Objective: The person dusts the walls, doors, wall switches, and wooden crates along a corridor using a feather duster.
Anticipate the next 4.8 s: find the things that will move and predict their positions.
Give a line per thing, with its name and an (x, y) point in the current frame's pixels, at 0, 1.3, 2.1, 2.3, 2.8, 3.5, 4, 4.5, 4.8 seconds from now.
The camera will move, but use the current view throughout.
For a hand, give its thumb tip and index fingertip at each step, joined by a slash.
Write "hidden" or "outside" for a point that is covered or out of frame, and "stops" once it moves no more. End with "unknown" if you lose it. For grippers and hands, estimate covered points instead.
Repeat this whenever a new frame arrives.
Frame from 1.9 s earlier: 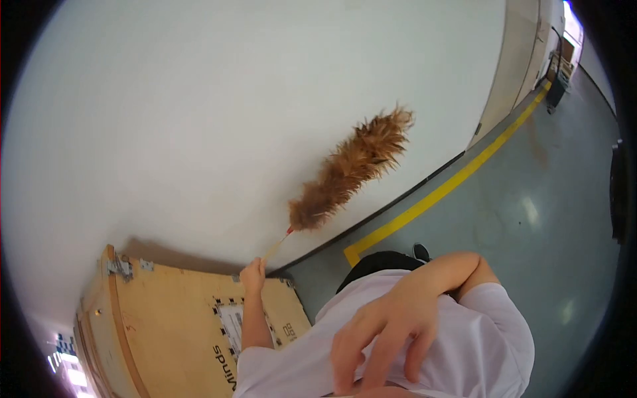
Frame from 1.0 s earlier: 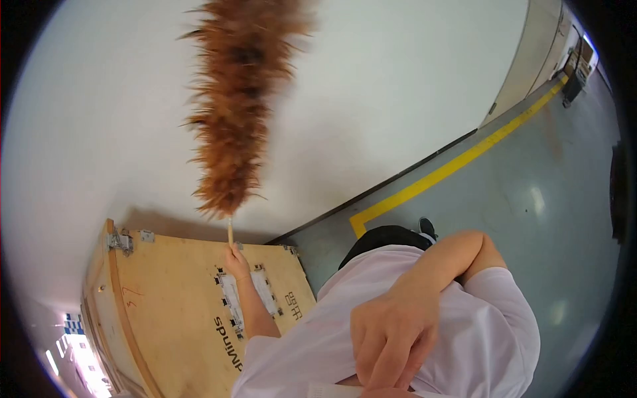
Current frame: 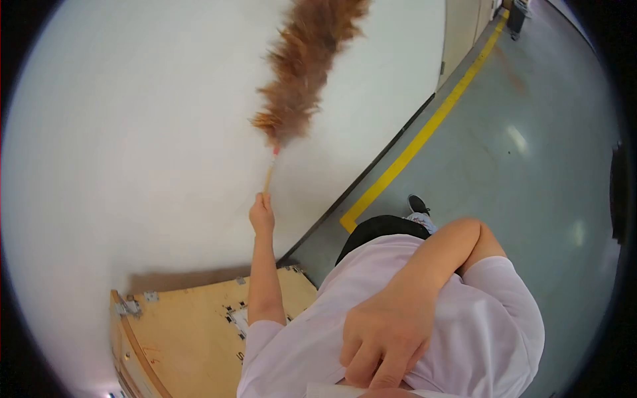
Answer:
brown feather duster: (296, 85) (374, 74) outside (414, 10) outside outside (430, 64) outside (437, 17)
left hand: (268, 194)/(265, 199) (324, 145)/(318, 150) (364, 21)/(360, 28) (371, 64)/(364, 70) (362, 18)/(363, 24) outside (391, 79)/(381, 81) outside/(406, 4) (399, 57)/(392, 61)
right hand: outside (480, 309)/(456, 325) (561, 130)/(552, 128) (566, 105)/(560, 100) (574, 94)/(570, 95) (586, 119)/(585, 115) (592, 134)/(592, 128) (591, 110)/(585, 109) (582, 100)/(580, 89)

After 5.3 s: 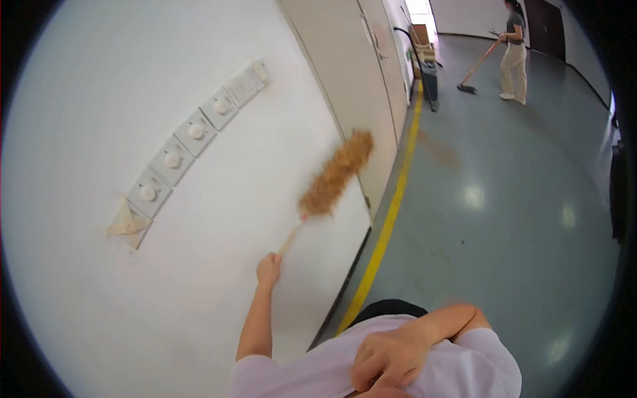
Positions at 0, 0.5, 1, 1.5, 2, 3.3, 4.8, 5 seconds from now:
brown feather duster: (328, 186) (38, 115) (191, 53) (308, 105) (180, 21) (356, 106) outside outside
left hand: (279, 256)/(276, 260) (129, 195)/(140, 196) (210, 175)/(213, 182) (271, 201)/(270, 210) (208, 76)/(213, 80) (327, 161)/(323, 168) (310, 56)/(307, 60) (307, 40)/(304, 45)
right hand: outside outside outside outside (428, 332)/(407, 337) (429, 153)/(419, 151) (476, 83)/(475, 83) (481, 83)/(477, 81)

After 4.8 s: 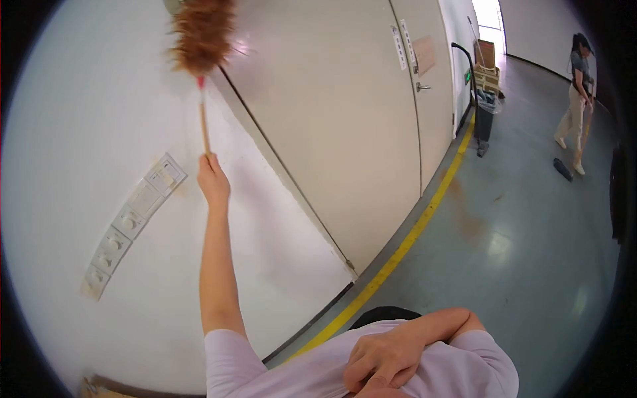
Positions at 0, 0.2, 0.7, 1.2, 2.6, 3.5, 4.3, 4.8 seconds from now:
brown feather duster: (202, 42) (197, 18) (368, 159) (358, 211) (279, 356) (107, 393) (146, 395) hidden
left hand: (213, 155)/(213, 158) (220, 119)/(221, 124) (316, 220)/(312, 220) (304, 254)/(298, 255) outside outside unknown
right hand: (380, 396)/outside (403, 392)/outside (425, 377)/(399, 387) (416, 376)/(392, 388) outside outside (190, 384)/(192, 381) outside

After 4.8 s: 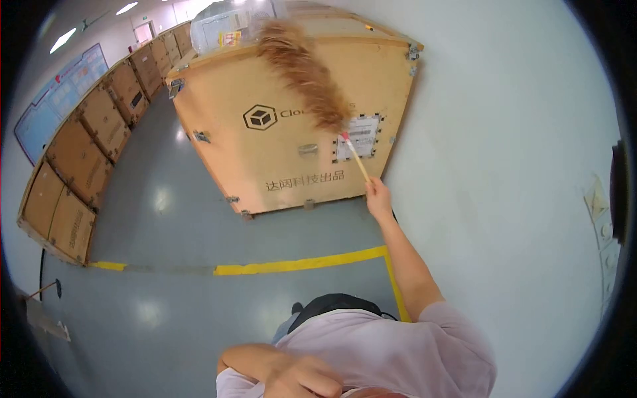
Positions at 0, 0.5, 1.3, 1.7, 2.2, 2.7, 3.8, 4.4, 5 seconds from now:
brown feather duster: (317, 92) (413, 85) (383, 98) (331, 153) (345, 65) (315, 149) (327, 132) (293, 61) (260, 179)
left hand: outside (195, 320)/(202, 331) (281, 278)/(279, 294) (285, 268)/(283, 285) (279, 263)/(278, 281) (215, 290)/(219, 306) (191, 138)/(192, 148) (168, 146)/(167, 156) (126, 219)/(130, 229)
right hand: (370, 184)/(371, 181) (393, 171)/(392, 171) (332, 146)/(327, 148) (296, 159)/(296, 160) (265, 110)/(263, 113) (272, 152)/(272, 153) (281, 128)/(278, 127) (220, 86)/(220, 88) (263, 186)/(263, 184)

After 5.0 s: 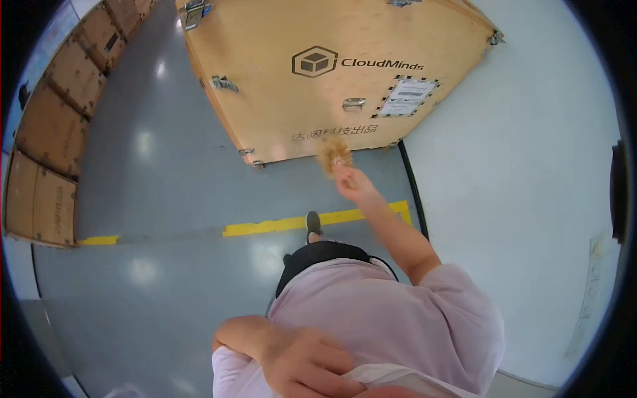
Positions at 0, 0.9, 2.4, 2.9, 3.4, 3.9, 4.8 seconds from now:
brown feather duster: (335, 157) (386, 49) (301, 89) (283, 139) (186, 28) (142, 90) (147, 57)
left hand: outside (541, 269)/(534, 273) (538, 299)/(535, 290) (510, 338)/(505, 324) outside outside (79, 324)/(85, 327)
right hand: (341, 167)/(339, 164) (477, 107)/(477, 103) (403, 87)/(405, 84) (355, 127)/(354, 125) (324, 102)/(319, 94) (258, 171)/(256, 157) (169, 131)/(168, 129)

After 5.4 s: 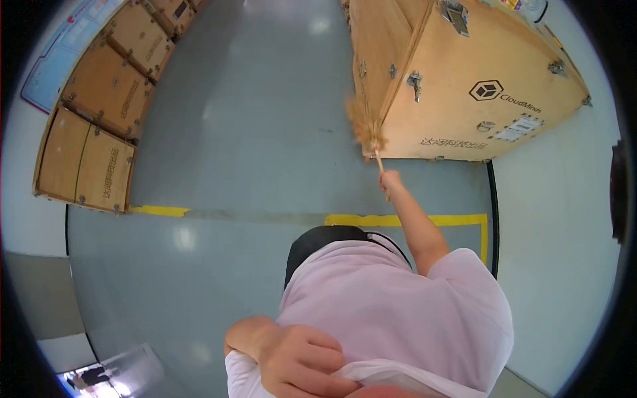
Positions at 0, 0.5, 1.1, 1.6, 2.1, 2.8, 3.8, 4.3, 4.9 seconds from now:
brown feather duster: (369, 131) (374, 5) outside outside (461, 8) hidden outside outside outside
left hand: outside (162, 368)/(172, 364) (93, 270)/(107, 274) (97, 128)/(110, 138) (124, 79)/(128, 88) (112, 58)/(118, 64) (110, 77)/(117, 82) stops
right hand: (379, 174)/(377, 176) (387, 123)/(390, 119) (337, 91)/(340, 85) (280, 75)/(288, 70) (341, 86)/(355, 84) outside outside outside (326, 50)/(336, 37)

